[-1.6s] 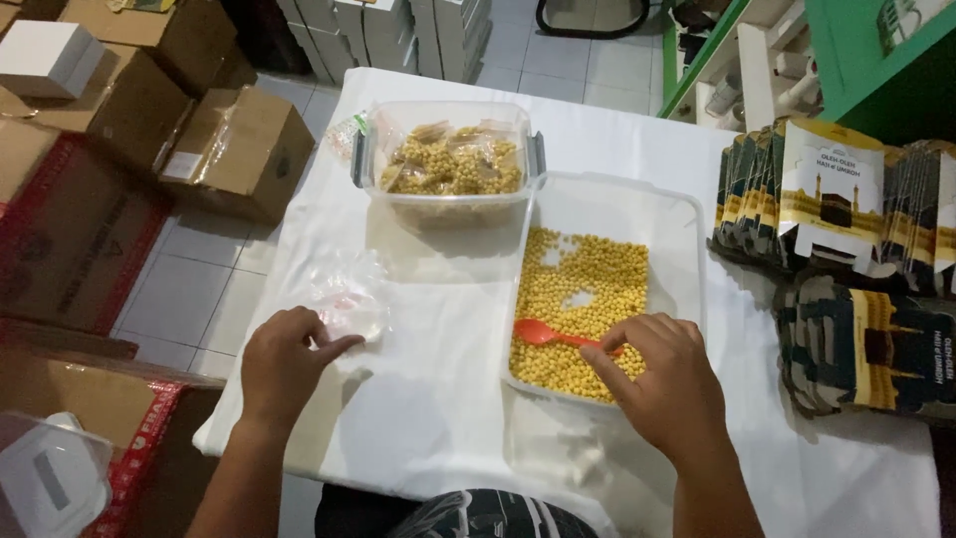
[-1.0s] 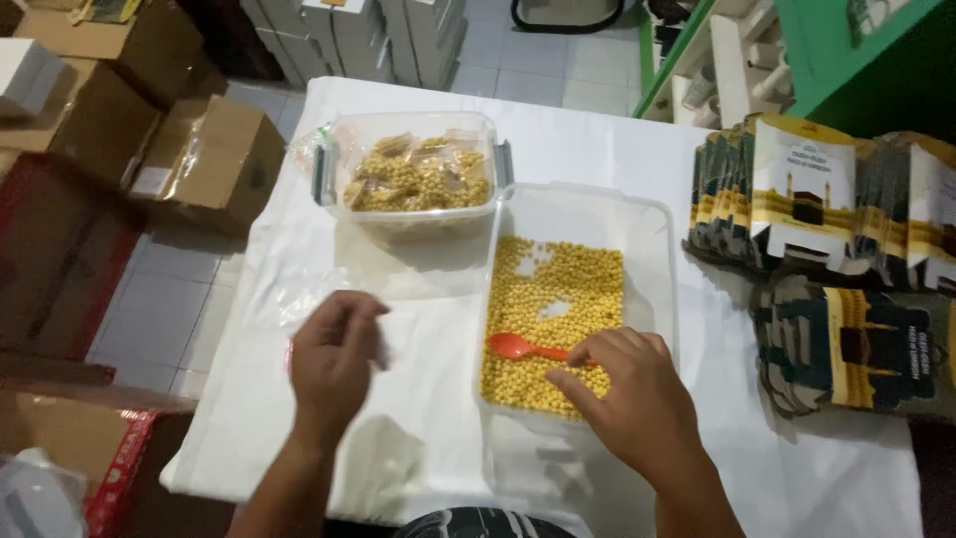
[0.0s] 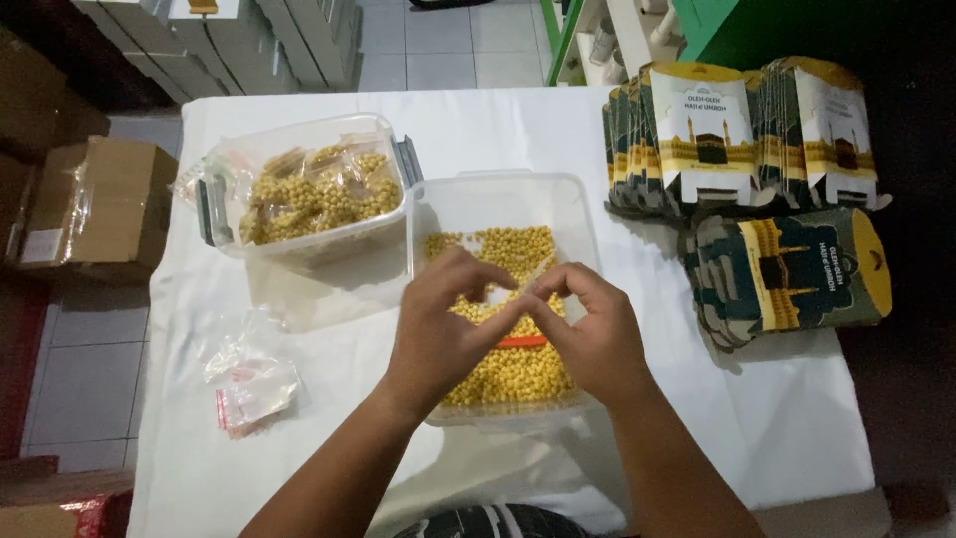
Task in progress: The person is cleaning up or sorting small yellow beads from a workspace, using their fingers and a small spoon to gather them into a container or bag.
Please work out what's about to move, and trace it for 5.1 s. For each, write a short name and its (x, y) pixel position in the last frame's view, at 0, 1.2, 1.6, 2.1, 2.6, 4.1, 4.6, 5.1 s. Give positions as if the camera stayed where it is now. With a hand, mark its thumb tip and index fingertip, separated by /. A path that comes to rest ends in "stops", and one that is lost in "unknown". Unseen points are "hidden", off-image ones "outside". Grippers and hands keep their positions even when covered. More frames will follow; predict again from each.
orange plastic spoon: (508, 342) (508, 342) (508, 342) (508, 342) (508, 342) (492, 376) (505, 367) (571, 314)
small clear zip bag: (512, 296) (521, 306) (529, 300) (527, 306) (484, 282) (479, 280) (478, 282) (482, 302)
left hand: (531, 300)/(514, 287) (532, 302)/(520, 303) (517, 335)/(529, 277) (518, 335)/(530, 303) (498, 286)/(492, 256) (500, 289)/(493, 259) (502, 294)/(490, 255) (508, 312)/(501, 274)
right hand: (522, 296)/(532, 305) (521, 302)/(534, 307) (524, 306)/(530, 278) (521, 319)/(526, 279) (541, 318)/(525, 330) (503, 386)/(518, 381) (514, 355)/(514, 361) (593, 302)/(588, 318)

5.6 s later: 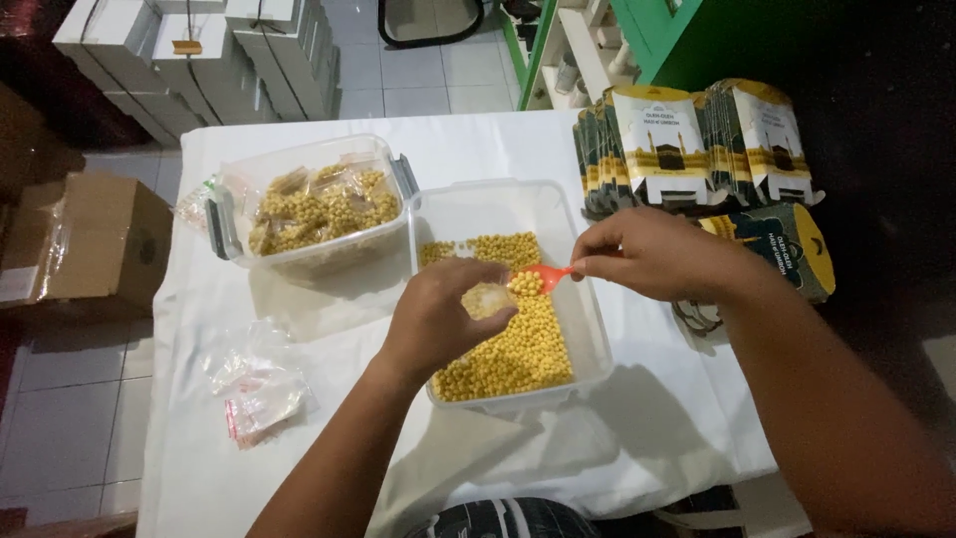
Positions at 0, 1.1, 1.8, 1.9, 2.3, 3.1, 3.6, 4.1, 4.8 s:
orange plastic spoon: (559, 273) (547, 281) (508, 334) (524, 322) (571, 269) (545, 267) (519, 331) (524, 336) (558, 273)
small clear zip bag: (487, 299) (487, 270) (486, 276) (487, 280) (484, 291) (482, 295) (483, 276) (485, 276) (483, 298)
left hand: (508, 304)/(506, 270) (499, 281)/(488, 249) (500, 283)/(490, 248) (499, 281)/(490, 248) (504, 297)/(499, 264) (505, 305)/(499, 269) (509, 287)/(492, 253) (505, 287)/(494, 252) (510, 309)/(499, 278)
right hand: (582, 264)/(573, 279) (593, 262)/(583, 284) (520, 327)/(516, 326) (537, 316)/(529, 314) (594, 270)/(576, 253) (560, 260)/(560, 275) (548, 315)/(531, 321) (534, 331)/(532, 326) (584, 274)/(578, 276)

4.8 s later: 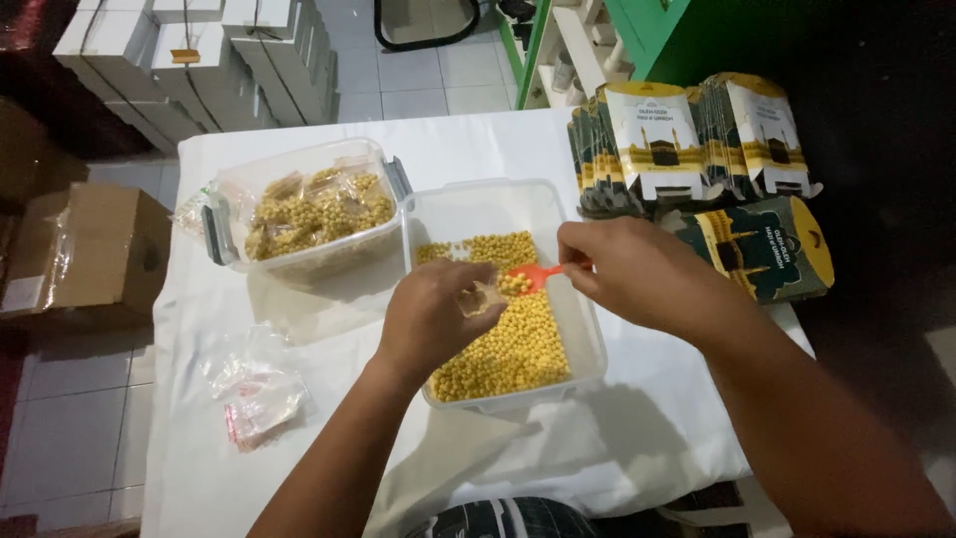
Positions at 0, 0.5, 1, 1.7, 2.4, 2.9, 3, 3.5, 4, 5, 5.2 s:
orange plastic spoon: (548, 272) (549, 272) (555, 276) (508, 364) stops
small clear zip bag: (476, 299) (477, 296) (476, 288) (479, 288) (484, 302) (497, 282) (496, 284) (492, 294) (497, 289) (324, 214) (324, 214)
left hand: (504, 309)/(493, 278) (503, 309)/(494, 277) (496, 294)/(484, 262) (501, 284)/(471, 276) (484, 271)/(488, 265) (483, 273)/(485, 265) (489, 275)/(487, 268) (489, 280)/(489, 279) (496, 280)/(486, 284) (253, 309)/(251, 304) (308, 422)/(294, 396)
right hand: (576, 273)/(570, 275) (577, 270)/(575, 272) (588, 278)/(587, 281) (495, 314)/(492, 288) (490, 297)/(501, 278) (514, 273)/(511, 260) (514, 272)/(506, 267) (501, 279)/(500, 282) (508, 275)/(518, 283) (496, 351)/(508, 338) (496, 354)/(509, 343)

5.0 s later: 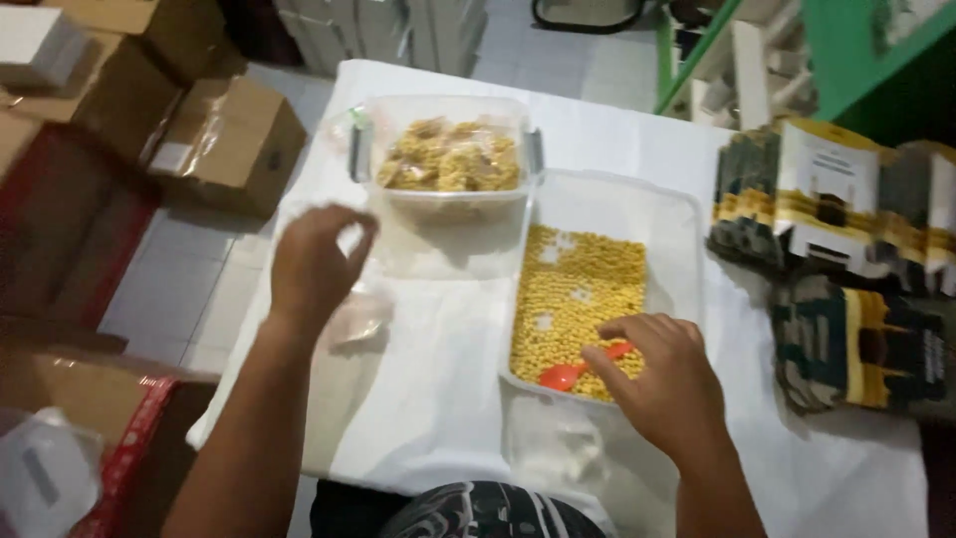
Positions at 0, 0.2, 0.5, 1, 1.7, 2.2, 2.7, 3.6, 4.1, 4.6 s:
small clear zip bag: hidden (352, 330) (342, 321) (339, 314) (617, 275) (622, 273) (620, 271) (621, 317) stops
left hand: (371, 231)/(371, 225) (379, 350)/(375, 321) (362, 337)/(366, 324) (334, 304)/(347, 296) (612, 278)/(611, 255) (612, 275)/(621, 250) (613, 275)/(623, 230) (627, 316)/(626, 313) (609, 325)/(609, 317) (612, 339)/(653, 293)
right hand: (587, 352)/(601, 343) (585, 354)/(598, 348) (587, 356)/(598, 346) (585, 353)/(597, 346) (633, 295)/(615, 293) (628, 309)/(624, 307) (641, 299)/(632, 299) (612, 320)/(628, 337) (614, 308)/(620, 322) (633, 309)/(627, 317)

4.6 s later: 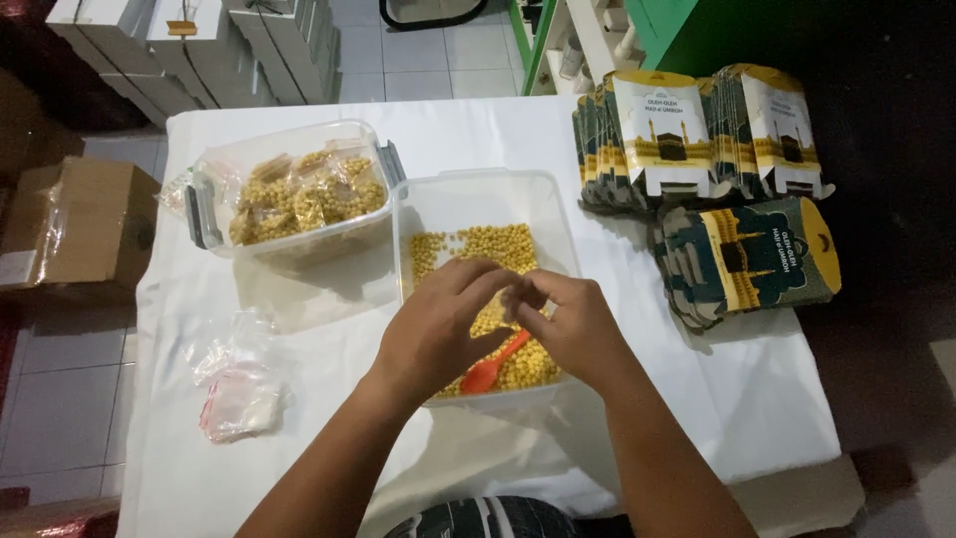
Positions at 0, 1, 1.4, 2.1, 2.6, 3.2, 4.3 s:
orange plastic spoon: (497, 362) (497, 362) (497, 362) (497, 362) (497, 362) (492, 366) (509, 337)
small clear zip bag: (506, 303) (511, 303) (511, 300) (510, 301) (486, 288) (469, 274) (467, 271)
left hand: (503, 331)/(522, 278) (509, 324)/(523, 286) (512, 323)/(521, 291) (509, 325)/(520, 297) (504, 305)/(492, 272) (487, 280)/(478, 257) (478, 279)/(474, 257)
right hand: (507, 299)/(505, 308) (498, 302)/(515, 318) (505, 294)/(520, 322) (499, 296)/(523, 320) (537, 275)/(520, 296) (509, 353)/(515, 360) (521, 325)/(515, 344)

